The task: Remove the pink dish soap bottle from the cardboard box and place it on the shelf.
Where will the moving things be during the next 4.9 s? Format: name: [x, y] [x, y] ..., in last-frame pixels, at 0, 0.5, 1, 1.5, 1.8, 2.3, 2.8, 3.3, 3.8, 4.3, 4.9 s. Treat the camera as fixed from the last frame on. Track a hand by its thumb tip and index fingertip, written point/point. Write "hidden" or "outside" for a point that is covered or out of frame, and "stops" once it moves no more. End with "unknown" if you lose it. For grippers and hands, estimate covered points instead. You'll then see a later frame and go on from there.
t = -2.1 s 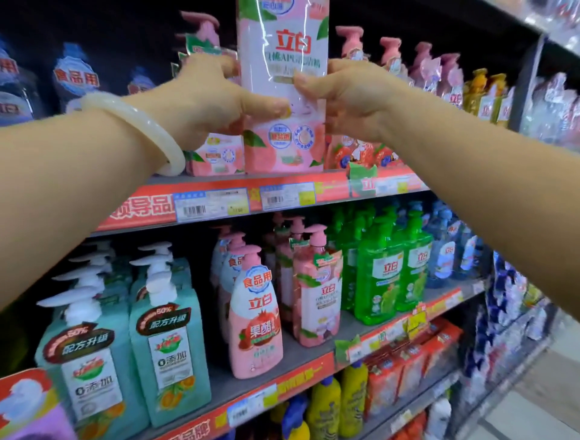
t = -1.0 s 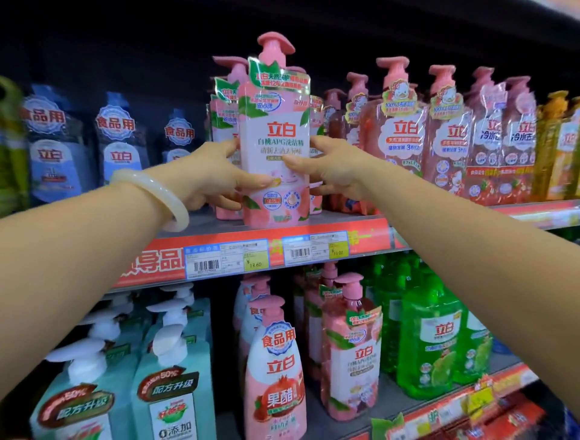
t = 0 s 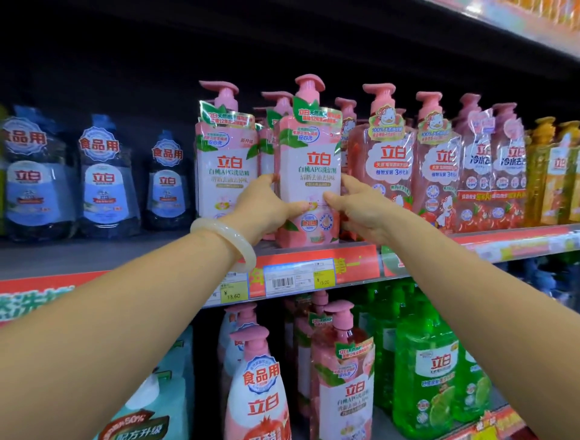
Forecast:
pink pump dish soap bottle: [308, 172] [308, 171] [309, 170] [310, 159] stops
left hand: [315, 209]/[284, 178] [312, 219]/[281, 179] [304, 223]/[275, 186] outside unknown
right hand: [320, 197]/[315, 182] [306, 209]/[315, 181] [310, 208]/[318, 193] outside unknown

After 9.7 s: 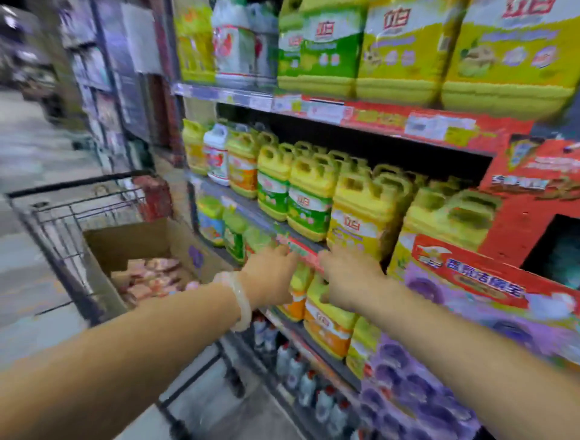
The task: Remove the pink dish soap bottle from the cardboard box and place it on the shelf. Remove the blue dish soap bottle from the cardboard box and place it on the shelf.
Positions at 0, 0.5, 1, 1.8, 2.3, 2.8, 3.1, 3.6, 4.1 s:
blue dish soap bottle: hidden hidden [183, 311] [183, 311] [179, 311] [179, 311] [175, 300] [175, 247] [196, 213]
blue dish soap bottle: hidden hidden [180, 273] [200, 296] [205, 309] [203, 310] [199, 303] [203, 255] [235, 230]
left hand: [294, 293]/[295, 254] [145, 318]/[148, 283] [143, 262]/[147, 247] [166, 319]/[164, 314] [189, 299]/[186, 317] [189, 302]/[183, 320] [180, 295]/[178, 307] [170, 254]/[179, 249] [181, 229]/[205, 222]
right hand: [323, 286]/[323, 256] [165, 315]/[170, 288] [163, 260]/[166, 250] [190, 299]/[206, 292] [194, 305]/[211, 297] [190, 305]/[211, 299] [186, 298]/[200, 296] [187, 254]/[200, 250] [208, 234]/[227, 225]

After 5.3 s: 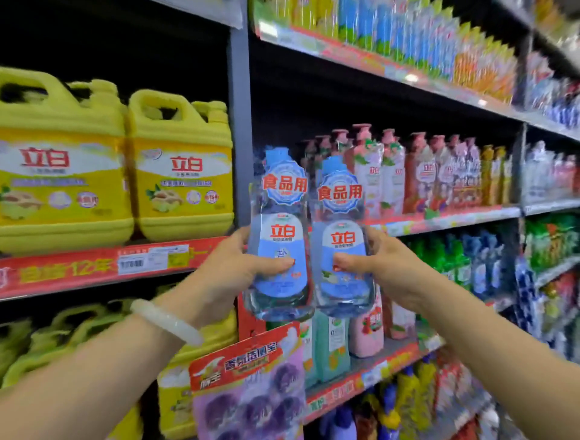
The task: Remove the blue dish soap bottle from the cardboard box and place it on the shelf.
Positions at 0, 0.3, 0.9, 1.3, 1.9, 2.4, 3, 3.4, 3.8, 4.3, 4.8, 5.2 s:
blue dish soap bottle: [281, 238] [304, 169] [288, 184] [286, 184] [280, 184] [283, 184] [283, 183] [281, 184] [299, 185] stops
blue dish soap bottle: [342, 240] [352, 175] [319, 182] [319, 182] [304, 183] [301, 183] [305, 182] [305, 182] hidden hidden hidden hidden
left hand: [290, 266]/[286, 243] [313, 188]/[311, 176] [296, 196]/[295, 188] [294, 198]/[287, 190] [289, 196]/[275, 192] [290, 195]/[282, 192] [290, 196]/[281, 192] [290, 196]/[278, 192] [306, 205]/[293, 193] [307, 204]/[293, 198] [306, 204]/[289, 198] [304, 204]/[288, 198]
right hand: [332, 261]/[330, 240] [344, 189]/[341, 179] [306, 194]/[307, 186] [308, 209]/[307, 199] [293, 206]/[294, 203] [297, 205]/[300, 203] [295, 208]/[291, 202] [296, 211]/[291, 206] [303, 217]/[302, 208] [304, 213]/[302, 210] [299, 216]/[298, 209] [299, 217]/[295, 209]

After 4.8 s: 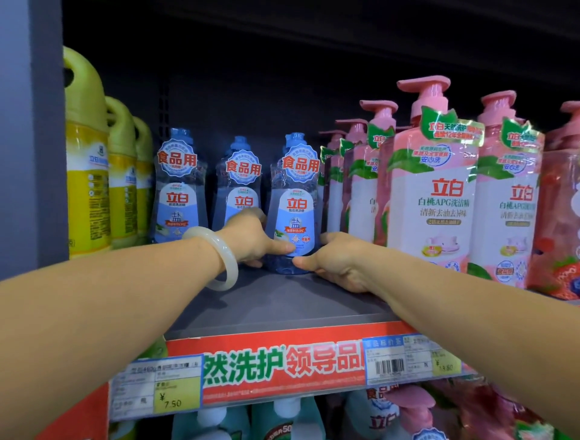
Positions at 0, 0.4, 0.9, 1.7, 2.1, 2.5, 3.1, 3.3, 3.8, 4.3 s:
left hand: [296, 247]/[271, 231] [295, 246]/[271, 231] [279, 271]/[266, 240] unknown
right hand: [286, 266]/[294, 250] [276, 273]/[285, 250] [283, 276]/[294, 251] unknown

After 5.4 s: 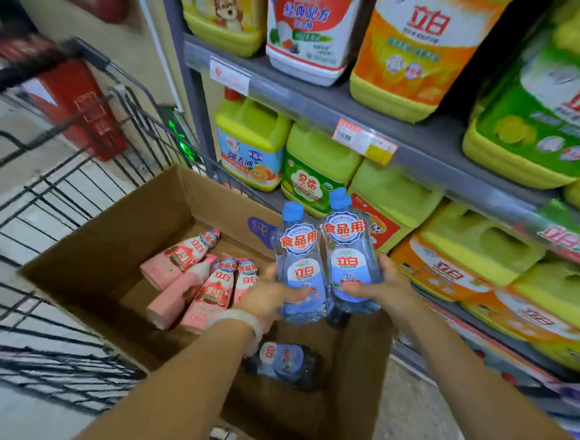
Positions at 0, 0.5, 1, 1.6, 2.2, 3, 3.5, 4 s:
blue dish soap bottle: [301, 268] outside hidden hidden hidden hidden hidden hidden
blue dish soap bottle: [349, 257] outside hidden hidden hidden hidden hidden hidden
left hand: [313, 299]/[307, 272] outside unknown
right hand: [342, 292]/[353, 261] outside unknown

